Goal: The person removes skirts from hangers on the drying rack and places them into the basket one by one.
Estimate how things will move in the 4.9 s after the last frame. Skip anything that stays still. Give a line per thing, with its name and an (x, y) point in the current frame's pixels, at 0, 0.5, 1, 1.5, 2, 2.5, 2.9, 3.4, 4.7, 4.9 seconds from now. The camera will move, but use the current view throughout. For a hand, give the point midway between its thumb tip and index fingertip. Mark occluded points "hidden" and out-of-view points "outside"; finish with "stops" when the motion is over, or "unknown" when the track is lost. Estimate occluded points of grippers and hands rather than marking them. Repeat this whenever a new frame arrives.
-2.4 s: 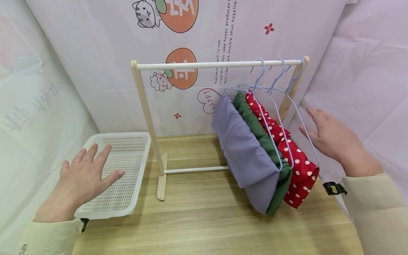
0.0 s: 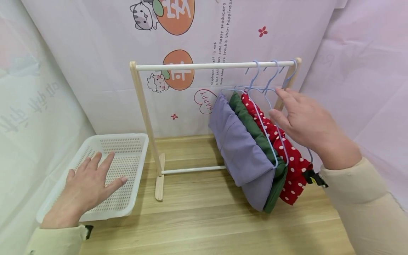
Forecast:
lavender skirt: (243, 154) (243, 154) (243, 154) (243, 154) (243, 154) (243, 154) (241, 154) (237, 153) (234, 154) (233, 155)
light blue wire hanger: (258, 113) (258, 113) (258, 113) (258, 113) (258, 113) (258, 123) (257, 121) (252, 119) (246, 119) (245, 119)
left hand: (124, 165) (124, 166) (125, 167) (126, 167) (127, 168) (128, 170) (129, 170) (131, 171) (156, 166) (160, 166)
right hand: (276, 100) (265, 101) (258, 100) (255, 99) (252, 99) (251, 99) (249, 99) (244, 101) (240, 96) (240, 98)

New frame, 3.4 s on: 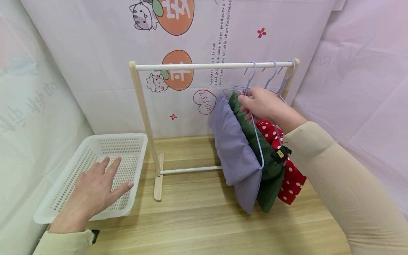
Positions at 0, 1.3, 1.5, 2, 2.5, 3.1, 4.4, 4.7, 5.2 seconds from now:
left hand: (130, 171) (155, 166) (160, 166) (171, 166) (180, 168) (189, 169) (204, 168) (206, 167) (210, 165)

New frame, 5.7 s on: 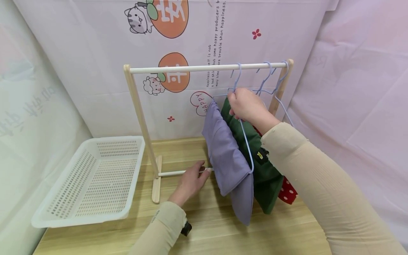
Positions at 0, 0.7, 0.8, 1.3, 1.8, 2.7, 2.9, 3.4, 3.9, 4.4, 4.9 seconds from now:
lavender skirt: (228, 158) (228, 158) (228, 158) (227, 159) (226, 159) (221, 161) (220, 161) (216, 161) (215, 161) (212, 161) (209, 161)
light blue wire hanger: (241, 122) (240, 122) (241, 122) (240, 122) (239, 122) (235, 122) (235, 122) (232, 123) (231, 122) (229, 123) (228, 123)
left hand: (211, 164) (213, 162) (213, 162) (212, 161) (212, 161) (204, 160) (201, 160) (199, 154) (197, 155) (195, 155) (193, 158)
right hand: (234, 99) (234, 99) (235, 100) (234, 100) (232, 100) (229, 100) (229, 100) (226, 99) (225, 100) stops

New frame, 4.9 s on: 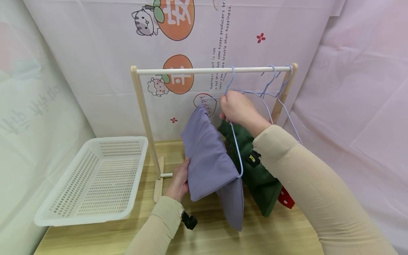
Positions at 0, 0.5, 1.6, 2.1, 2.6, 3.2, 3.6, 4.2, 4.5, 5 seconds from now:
lavender skirt: (212, 163) (210, 164) (207, 165) (206, 165) (204, 165) stops
left hand: (195, 159) (193, 161) (188, 165) (186, 167) (182, 169) (180, 169) (178, 170) (175, 168) (173, 167) (171, 164)

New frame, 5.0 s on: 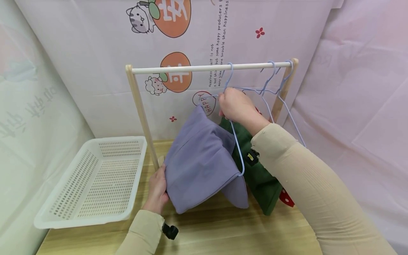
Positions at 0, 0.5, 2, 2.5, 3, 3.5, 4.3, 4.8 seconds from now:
left hand: (171, 164) (170, 165) (167, 167) (166, 168) (165, 168) (163, 169) (161, 170) (159, 170)

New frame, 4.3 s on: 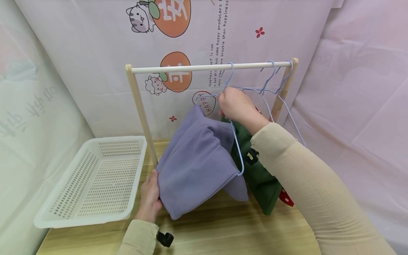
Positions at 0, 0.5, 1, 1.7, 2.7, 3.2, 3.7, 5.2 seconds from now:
lavender skirt: (198, 164) (197, 164) (196, 165) (196, 165) (193, 165) (191, 165) (190, 165) (184, 164)
left hand: (161, 170) (159, 170) (159, 170) (156, 171) (151, 169) (145, 167) (141, 166) (132, 164)

